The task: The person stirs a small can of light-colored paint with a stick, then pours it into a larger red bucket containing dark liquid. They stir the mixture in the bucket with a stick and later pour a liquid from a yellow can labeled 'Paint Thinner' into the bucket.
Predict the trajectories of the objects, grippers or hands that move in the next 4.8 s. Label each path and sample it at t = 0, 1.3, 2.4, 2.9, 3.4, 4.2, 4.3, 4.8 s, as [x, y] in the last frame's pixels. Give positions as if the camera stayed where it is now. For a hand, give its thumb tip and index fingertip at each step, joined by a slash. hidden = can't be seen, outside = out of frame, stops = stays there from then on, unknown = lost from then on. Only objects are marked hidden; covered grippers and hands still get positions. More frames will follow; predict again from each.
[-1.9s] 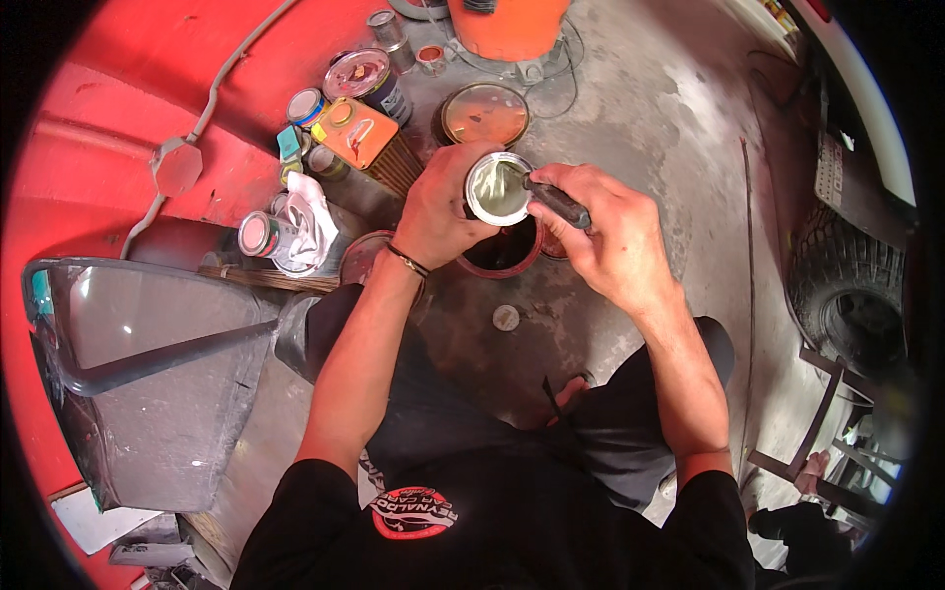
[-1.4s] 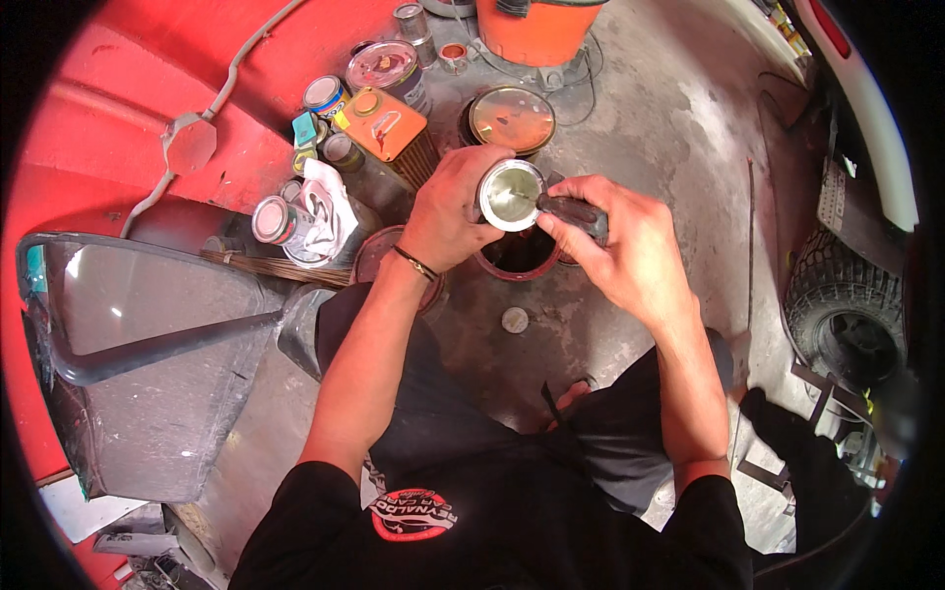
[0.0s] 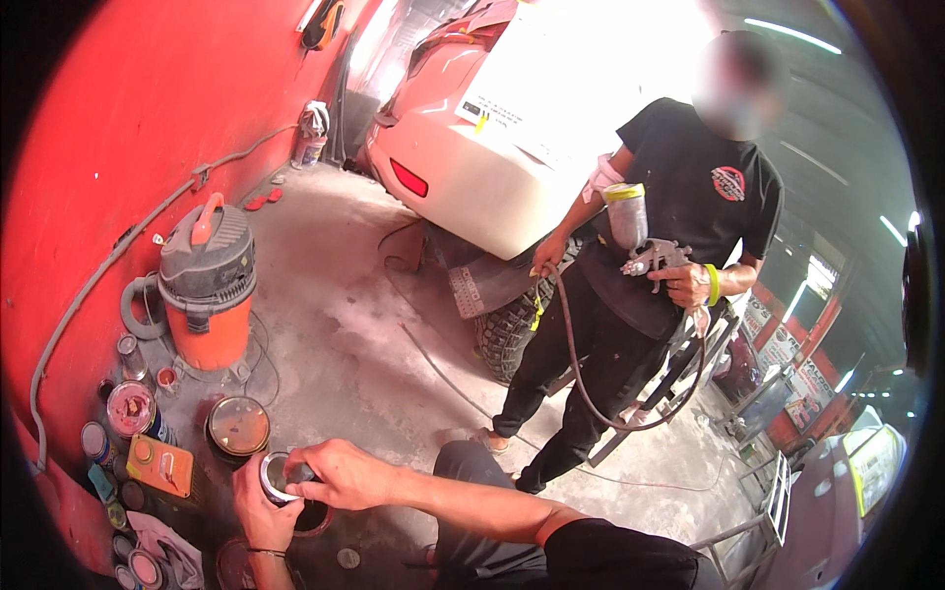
small open metal paint can: [278, 476] [287, 448] [281, 450] [282, 447] [290, 450] [293, 451] [291, 449] [298, 453]
black-handled screwdriver (stirring stick): [300, 473] [321, 431] [317, 436] [311, 438] [306, 434] [328, 438] [321, 450] [312, 430]
left hand: [296, 491]/[262, 454] [303, 458]/[265, 421] [294, 463]/[260, 427] [297, 461]/[262, 424] [304, 465]/[270, 427] [306, 468]/[273, 426] [309, 467]/[272, 424] [313, 470]/[279, 428]
right hand: [297, 492]/[290, 471] [317, 444]/[311, 422] [308, 446]/[309, 430] [303, 448]/[301, 431] [299, 445]/[297, 428] [326, 451]/[318, 431] [321, 463]/[313, 443] [309, 444]/[303, 422]

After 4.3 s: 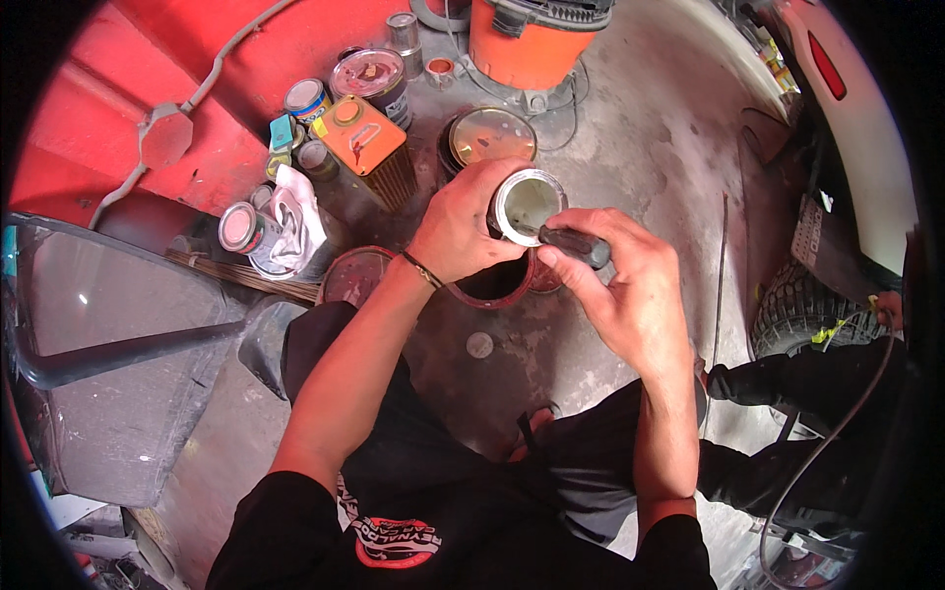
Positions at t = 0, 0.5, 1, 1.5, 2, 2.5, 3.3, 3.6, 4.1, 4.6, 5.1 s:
small open metal paint can: [527, 206] [532, 218] [525, 213] [525, 217] [536, 229] [531, 227] [524, 226] [524, 221] [523, 227] [523, 221] [525, 231]
black-handled screwdriver (stirring stick): [564, 240] [576, 207] [575, 221] [568, 222] [585, 223] [582, 231] [566, 250] [566, 218] [567, 234] [608, 251] [557, 247]
left hand: [529, 243]/[528, 162] [530, 250]/[533, 173] [524, 243]/[527, 169] [526, 247]/[527, 177] [535, 260]/[542, 186] [523, 258]/[533, 182] [514, 252]/[522, 181] [522, 250]/[526, 176] [520, 255]/[528, 184] [512, 252]/[521, 179] [526, 263]/[535, 191]
right hand: [549, 256]/[562, 223] [556, 221]/[573, 188] [555, 234]/[572, 200] [549, 231]/[559, 214] [563, 223]/[581, 202] [568, 240]/[572, 215] [560, 267]/[556, 230] [551, 234]/[559, 201] [556, 234]/[562, 212] [604, 277]/[604, 231] [555, 269]/[558, 232]

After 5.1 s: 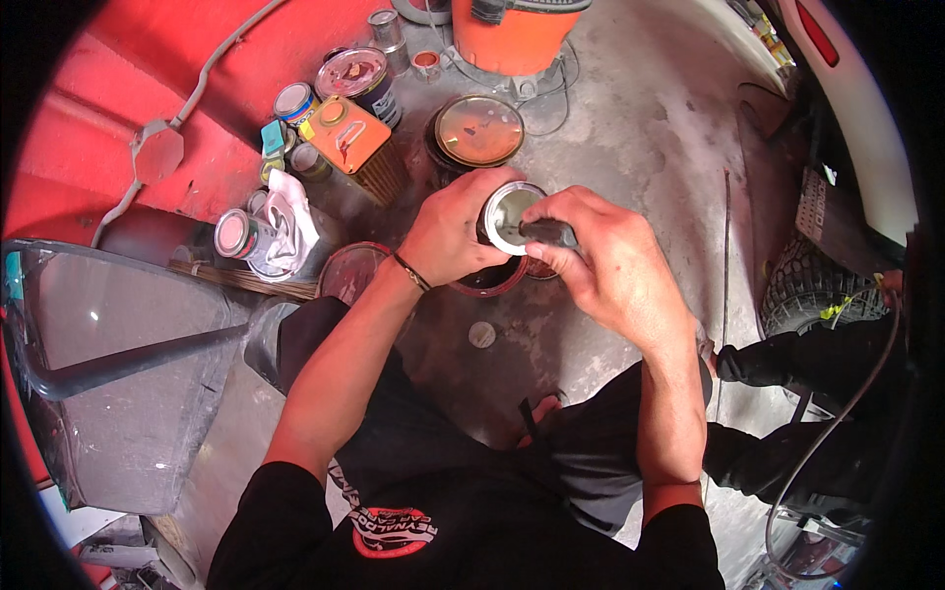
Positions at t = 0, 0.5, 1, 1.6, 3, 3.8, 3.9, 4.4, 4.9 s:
small open metal paint can: [512, 217] [524, 230] [517, 225] [507, 215] [480, 171] [487, 182] [487, 176] [484, 167] [477, 164]
black-handled screwdriver (stirring stick): [540, 230] [595, 249] [539, 241] [566, 202] [506, 168] [518, 180] [519, 187] [525, 187] [503, 192]
left hand: [516, 249]/[519, 176] [528, 250]/[527, 177] [522, 257]/[521, 181] [520, 267]/[505, 170] [487, 198]/[457, 127] [501, 207]/[471, 134] [496, 203]/[469, 132] [488, 198]/[468, 129] [479, 199]/[458, 128]
right hand: [540, 253]/[540, 215] [580, 283]/[599, 231] [536, 258]/[543, 224] [553, 216]/[568, 183] [492, 186]/[505, 149] [508, 197]/[515, 163] [510, 204]/[520, 171] [510, 208]/[524, 169] [497, 205]/[508, 170]

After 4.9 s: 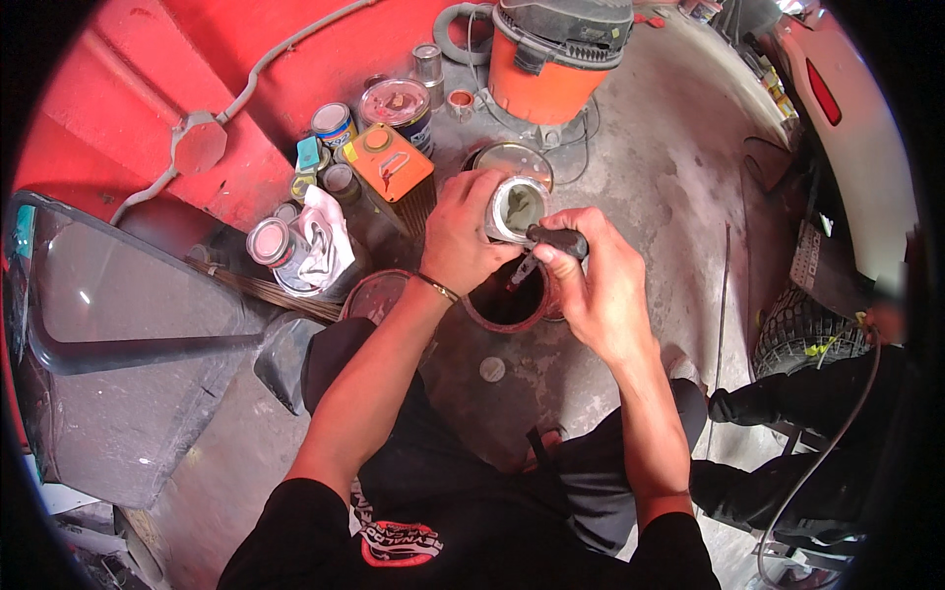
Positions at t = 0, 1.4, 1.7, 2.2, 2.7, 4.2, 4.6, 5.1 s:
small open metal paint can: [518, 209] [529, 227] [527, 224] [544, 262] [563, 269] [537, 235] [536, 239] [535, 244]
black-handled screwdriver (stirring stick): [551, 239] [571, 232] [584, 228] [584, 241] [605, 280] [578, 248] [576, 240] [581, 236]
left hand: [515, 242]/[507, 174] [524, 253]/[520, 187] [520, 250]/[518, 187] [538, 286]/[542, 223] [557, 300]/[561, 236] [533, 264]/[531, 200] [532, 265]/[534, 198] [537, 270]/[535, 206]
right hand: [543, 250]/[557, 221] [559, 236]/[578, 216] [573, 234]/[594, 208] [572, 244]/[586, 225] [596, 286]/[610, 268] [566, 257]/[577, 230] [564, 251]/[580, 227] [568, 248]/[583, 221]

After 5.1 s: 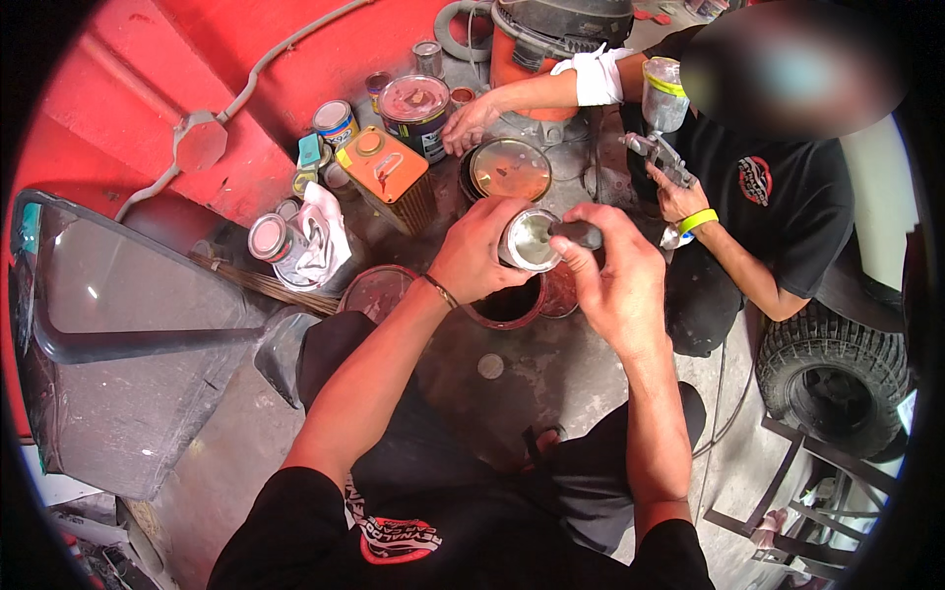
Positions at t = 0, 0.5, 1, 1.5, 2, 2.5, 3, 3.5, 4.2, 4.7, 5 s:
small open metal paint can: [530, 240] [532, 239] [526, 235] [523, 231] [519, 222] [522, 224] [521, 223] [526, 227] [530, 231] stops
left hand: [532, 267]/[529, 202] [530, 268]/[531, 203] [524, 262]/[525, 200] [521, 258]/[520, 195] [520, 251]/[517, 189] [518, 255]/[519, 189] [520, 252]/[519, 188] [524, 255]/[522, 190] [524, 257]/[527, 195] stops
right hand: [558, 244]/[573, 216] [564, 240]/[578, 212] [553, 241]/[565, 217] [547, 245]/[563, 220] [554, 247]/[572, 220] [555, 242]/[571, 218] [561, 245]/[577, 218] [562, 240]/[578, 221] [556, 245]/[575, 223] [567, 263]/[582, 233] [564, 253]/[577, 227]

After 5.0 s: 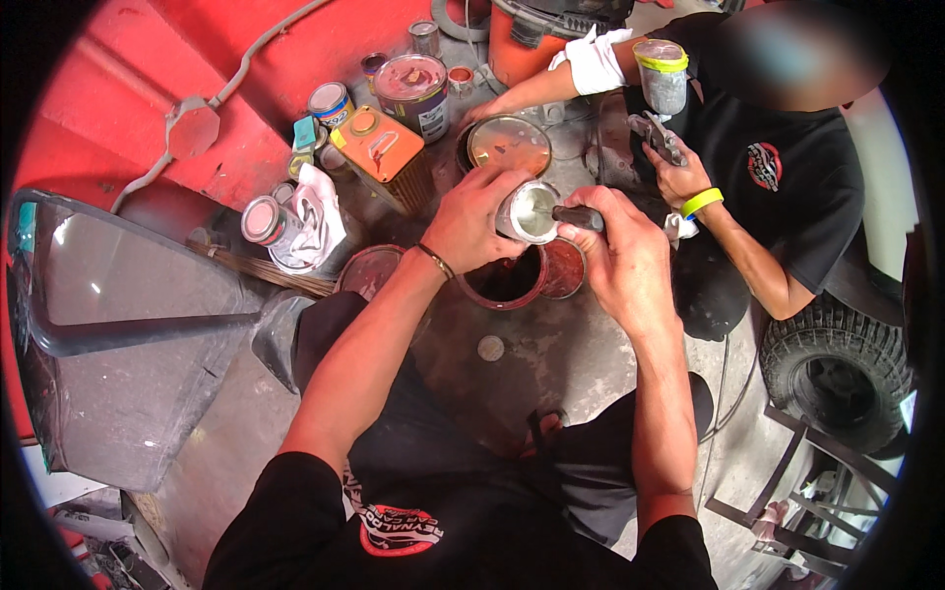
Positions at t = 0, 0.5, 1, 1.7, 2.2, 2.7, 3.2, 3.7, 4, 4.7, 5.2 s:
small open metal paint can: [529, 212] [526, 213] [528, 211] [537, 221] [541, 223] [527, 199] [531, 209] [528, 209] [519, 201] [512, 202] [520, 193]
black-handled screwdriver (stirring stick): [571, 215] [561, 220] [564, 217] [572, 216] [590, 211] [580, 214] [576, 215] [561, 228] [576, 219] [532, 211] [544, 205]
left hand: [525, 242]/[531, 175] [526, 241]/[527, 171] [528, 238]/[528, 171] [535, 253]/[538, 182] [542, 262]/[540, 184] [525, 228]/[523, 156] [530, 240]/[533, 169] [525, 236]/[528, 167] [522, 227]/[520, 159] [520, 234]/[515, 162] [520, 220]/[518, 149]
right hand: [563, 230]/[576, 203] [552, 229]/[567, 204] [556, 224]/[573, 198] [550, 222]/[570, 206] [569, 214]/[576, 205] [567, 222]/[587, 199] [558, 227]/[575, 196] [554, 242]/[560, 209] [569, 237]/[573, 200] [520, 228]/[537, 197] [524, 217]/[538, 185]

